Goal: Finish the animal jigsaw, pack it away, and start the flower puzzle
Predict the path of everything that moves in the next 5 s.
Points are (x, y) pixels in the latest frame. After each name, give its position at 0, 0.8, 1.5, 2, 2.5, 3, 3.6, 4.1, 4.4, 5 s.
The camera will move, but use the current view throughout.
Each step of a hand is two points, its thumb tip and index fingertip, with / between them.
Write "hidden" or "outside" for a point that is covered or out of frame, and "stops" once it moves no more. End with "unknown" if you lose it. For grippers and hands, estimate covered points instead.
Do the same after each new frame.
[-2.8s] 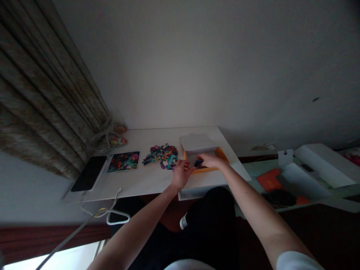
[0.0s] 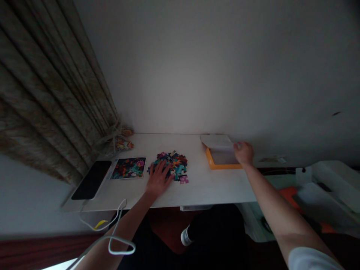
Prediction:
orange puzzle box: (223, 156) (226, 157) (228, 159) (221, 141) (219, 138) stops
pile of colorful jigsaw pieces: (170, 165) (170, 165) (170, 164) (170, 165) (170, 166) (172, 165) (175, 158) (177, 146) stops
left hand: (172, 175)/(172, 164) (173, 177)/(174, 165) (173, 177)/(173, 164) (172, 175)/(171, 165) (171, 174)/(169, 164) (167, 169)/(162, 160) (172, 160)/(166, 152) (171, 144)/(167, 139) (175, 148)/(171, 142) (171, 147)/(172, 143)

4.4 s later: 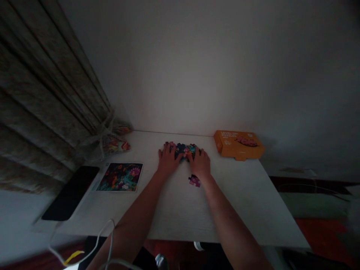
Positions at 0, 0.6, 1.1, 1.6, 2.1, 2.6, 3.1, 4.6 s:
left hand: (180, 153)/(176, 145) (175, 151)/(177, 145) (191, 164)/(184, 146) (174, 153)/(173, 146) (173, 152)/(172, 144) (172, 150)/(172, 143) (167, 148)/(166, 142) (169, 149)/(166, 144)
right hand: (188, 153)/(195, 147) (182, 163)/(188, 150) (186, 151)/(183, 145) (188, 165)/(189, 150) (194, 152)/(193, 145) (179, 162)/(178, 154) (186, 153)/(190, 147) (179, 151)/(181, 144)

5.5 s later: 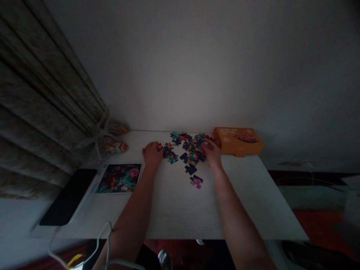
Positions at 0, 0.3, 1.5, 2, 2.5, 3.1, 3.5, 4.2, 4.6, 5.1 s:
navy jigsaw piece with orange flower: hidden hidden (188, 158) (172, 163) (173, 160) (170, 150) (173, 158) stops
dark navy jigsaw piece: hidden hidden hidden hidden hidden hidden (182, 163) (175, 167) stops
left hand: (162, 148)/(158, 142) (161, 148)/(156, 141) (164, 150)/(166, 141) (162, 142)/(158, 133) (175, 160)/(175, 151) (168, 148)/(166, 142) (173, 153)/(176, 152) (173, 154)/(177, 153) (175, 158)/(178, 154) (159, 145)/(161, 140)
right hand: (201, 143)/(202, 139) (200, 144)/(200, 140) (191, 155)/(188, 152) (173, 161)/(171, 159) (187, 149)/(188, 146) (188, 149)/(190, 149) (182, 165)/(181, 159) (177, 166)/(177, 161) (176, 163)/(177, 157) (175, 161)/(174, 157)

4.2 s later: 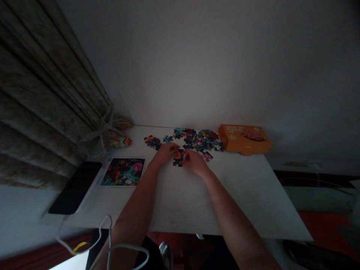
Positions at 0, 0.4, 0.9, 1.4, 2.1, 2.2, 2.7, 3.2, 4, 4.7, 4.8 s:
dark multicolored jigsaw piece: hidden hidden hidden (158, 140) (168, 157) (168, 158) (169, 159) (170, 161) (170, 160) stops
left hand: (177, 150)/(180, 149) (178, 154)/(181, 150) (163, 140)/(165, 136) (162, 145)/(159, 134) (166, 164)/(175, 151) (166, 164)/(174, 149) (173, 163)/(178, 154) (173, 163)/(176, 160) (172, 163)/(176, 162) (169, 160)/(171, 156) (169, 159)/(170, 157)
right hand: (180, 162)/(181, 157) (180, 159)/(180, 153) (179, 157)/(178, 153) (180, 156)/(180, 152) (180, 160)/(178, 153) (180, 160)/(178, 153) (179, 160)/(177, 153) (179, 160)/(177, 154) (179, 160)/(177, 153) (196, 147)/(200, 140) (195, 148)/(199, 140)

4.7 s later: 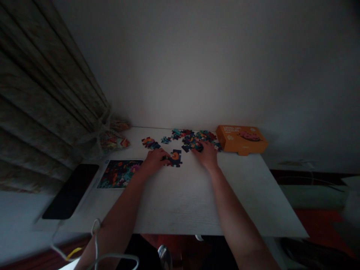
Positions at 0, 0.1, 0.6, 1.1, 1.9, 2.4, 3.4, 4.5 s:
orange patterned jigsaw piece: hidden hidden hidden (150, 140) (151, 141) (152, 139) (173, 149) (175, 156)
left hand: (168, 161)/(170, 158) (167, 161)/(169, 159) (150, 144)/(146, 138) (150, 144)/(146, 138) (151, 142)/(147, 139) (153, 141)/(148, 137) (172, 153)/(171, 148) (174, 159)/(174, 153)
right hand: (194, 148)/(198, 141) (194, 149)/(197, 141) (196, 155)/(197, 146) (191, 151)/(191, 143) (184, 151)/(185, 143) (200, 145)/(207, 140) (188, 161)/(189, 147) (195, 146)/(199, 139)

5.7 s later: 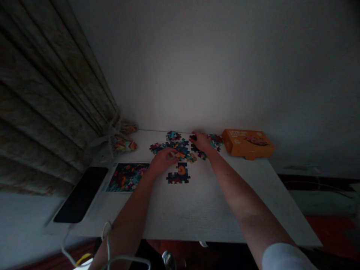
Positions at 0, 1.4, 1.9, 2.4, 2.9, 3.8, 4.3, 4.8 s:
orange patterned jigsaw piece: (179, 155) (179, 154) (173, 174) (174, 171) (175, 171) (174, 173) (175, 170) (175, 170)
navy and red-orange jigsaw piece: (193, 137) (187, 187) (184, 188) (183, 187) (183, 189) (183, 189) (186, 187) (186, 187)
left hand: (178, 159)/(178, 153) (178, 158)/(178, 151) (176, 174)/(173, 170) (175, 173)/(173, 168) (175, 173)/(173, 169) (177, 176)/(176, 171) (181, 188)/(186, 181) (185, 193)/(187, 184)
right hand: (191, 140)/(192, 133) (185, 189)/(186, 182) (184, 190)/(184, 184) (184, 192)/(179, 185) (183, 195)/(178, 186) (183, 195)/(179, 187) (191, 185)/(188, 179) (190, 185)/(187, 181)

